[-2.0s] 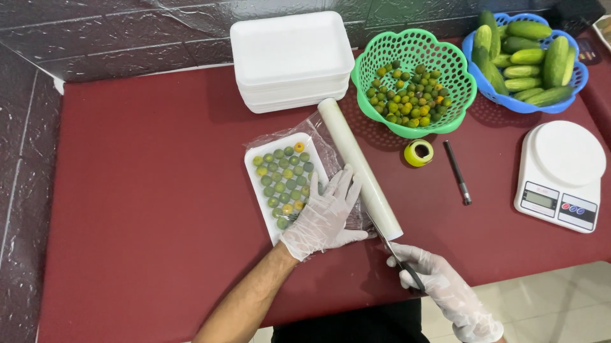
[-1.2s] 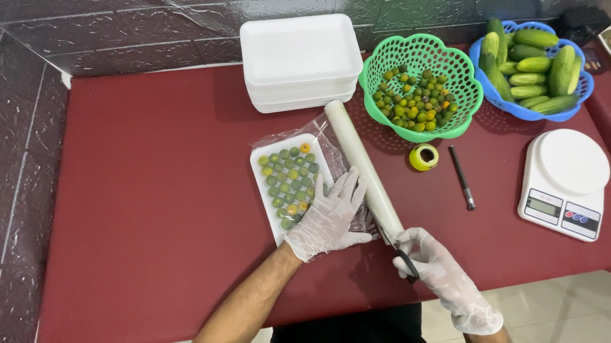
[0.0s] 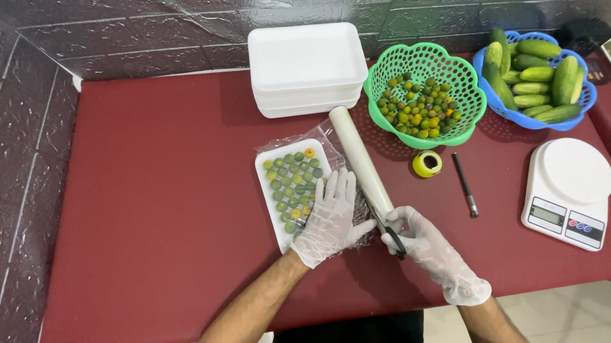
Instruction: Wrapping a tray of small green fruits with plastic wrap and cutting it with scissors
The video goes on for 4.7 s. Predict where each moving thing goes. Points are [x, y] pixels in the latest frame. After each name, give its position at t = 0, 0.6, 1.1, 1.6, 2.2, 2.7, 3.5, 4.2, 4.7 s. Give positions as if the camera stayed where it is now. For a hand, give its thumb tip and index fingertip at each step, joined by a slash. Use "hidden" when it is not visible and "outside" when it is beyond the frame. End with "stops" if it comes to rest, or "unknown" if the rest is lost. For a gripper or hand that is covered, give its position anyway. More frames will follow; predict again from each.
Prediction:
black-handled scissors: [385, 227] [378, 214] [372, 198] [365, 180] [358, 168] [352, 155] [346, 143] [402, 182] [405, 186]
left hand: [374, 220]/[352, 173] [375, 224]/[346, 177] [374, 223]/[346, 175] [375, 224]/[347, 175] [375, 225]/[347, 175] [374, 225]/[347, 175] [374, 225]/[347, 175] [374, 218]/[355, 175] [360, 203]/[358, 177]
right hand: [387, 236]/[387, 224] [371, 224]/[378, 210] [366, 209]/[373, 195] [359, 191]/[364, 178] [351, 177]/[358, 164] [346, 165]/[351, 154] [342, 150]/[347, 139] [404, 203]/[399, 190] [382, 195]/[384, 175]

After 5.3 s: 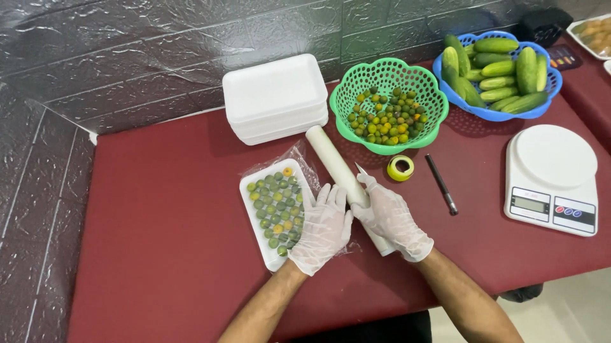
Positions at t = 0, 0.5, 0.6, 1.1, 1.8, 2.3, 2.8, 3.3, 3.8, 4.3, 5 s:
white foam tray of small green fruits covered in plastic wrap: [283, 212] [283, 212] [283, 212] [283, 212] [283, 212] [283, 212] [283, 212] [286, 214] [289, 219] [293, 221] [295, 222]
roll of plastic wrap: [350, 190] [409, 176] [429, 178] [475, 186] stops
left hand: [351, 214]/[344, 188] [416, 224]/[405, 177] [433, 226]/[423, 177] [476, 229]/[468, 182] [471, 221]/[469, 181] [290, 167]/[291, 169] [234, 210]/[236, 212] [245, 211]/[245, 213] [250, 227]/[254, 222] [256, 239]/[259, 228] [264, 243]/[264, 248]
right hand: [351, 208]/[358, 177] [410, 203]/[423, 172] [429, 203]/[443, 174] [475, 203]/[489, 182] [473, 201]/[490, 183] [432, 200]/[438, 182] [383, 205]/[383, 193] [377, 207]/[374, 198] [381, 203]/[381, 191] [382, 202]/[381, 191] [385, 198]/[385, 187]

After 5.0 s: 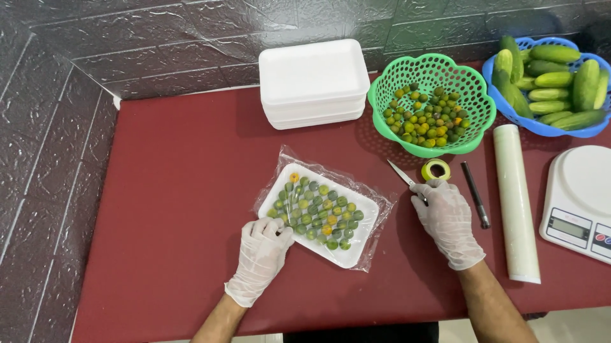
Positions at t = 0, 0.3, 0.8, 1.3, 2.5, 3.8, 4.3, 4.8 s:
black-handled scissors: [412, 186] [414, 185] [419, 184] [424, 191] stops
left hand: [286, 232]/[285, 237] [297, 238]/[294, 242] [316, 242]/[313, 250] [303, 232]/[297, 230] [264, 186]/[262, 174] [273, 185]/[280, 180] stops
right hand: [413, 200]/[415, 189] [415, 199]/[416, 188] [419, 198]/[421, 187] [389, 175]/[392, 174] [372, 168]/[368, 150] [368, 169]/[365, 156] [371, 170]/[363, 163] [363, 171]/[361, 159]

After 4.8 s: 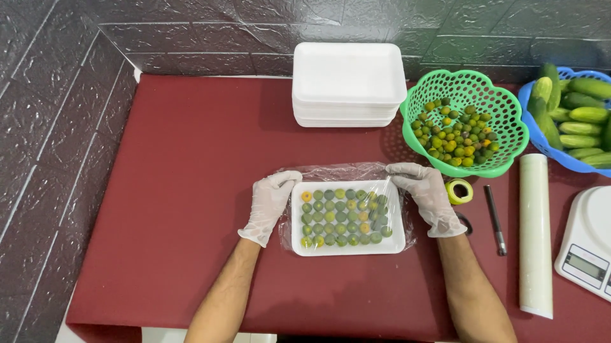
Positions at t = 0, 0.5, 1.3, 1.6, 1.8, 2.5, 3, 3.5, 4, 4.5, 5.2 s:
white foam tray of small green fruits covered in plastic wrap: [347, 217] [347, 217] [345, 218] [345, 218] [345, 217] [345, 219] [352, 218] [351, 217] [351, 215] [349, 214] [360, 213]
left hand: [296, 184]/[303, 175] [292, 180]/[296, 170] [295, 186]/[296, 174] [297, 187]/[293, 174] [297, 186]/[292, 174] [301, 187]/[295, 181] [313, 194]/[308, 185] [300, 197]/[299, 197] [296, 193]/[293, 186] [305, 184]/[301, 173] [341, 161]/[341, 149]
right hand: [388, 180]/[387, 167] [391, 180]/[390, 163] [389, 186]/[386, 164] [386, 188]/[385, 170] [379, 195]/[383, 181] [394, 194]/[397, 198] [398, 187]/[400, 196] [394, 185]/[399, 191] [396, 184]/[400, 175] [406, 178]/[410, 174] [393, 192]/[389, 181]

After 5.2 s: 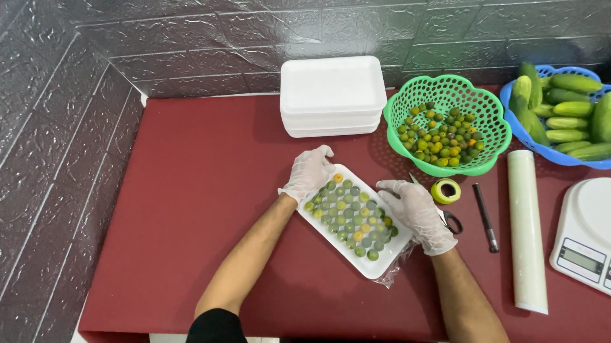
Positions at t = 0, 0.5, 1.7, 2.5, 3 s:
left hand: [333, 170]/[332, 157] [354, 166]/[356, 153] [316, 166]/[318, 174] [314, 166]/[316, 171] [307, 166]/[313, 173]
right hand: [381, 196]/[378, 185] [380, 197]/[382, 192] [356, 171]/[354, 164] [323, 168]/[323, 171] [327, 165]/[324, 170]

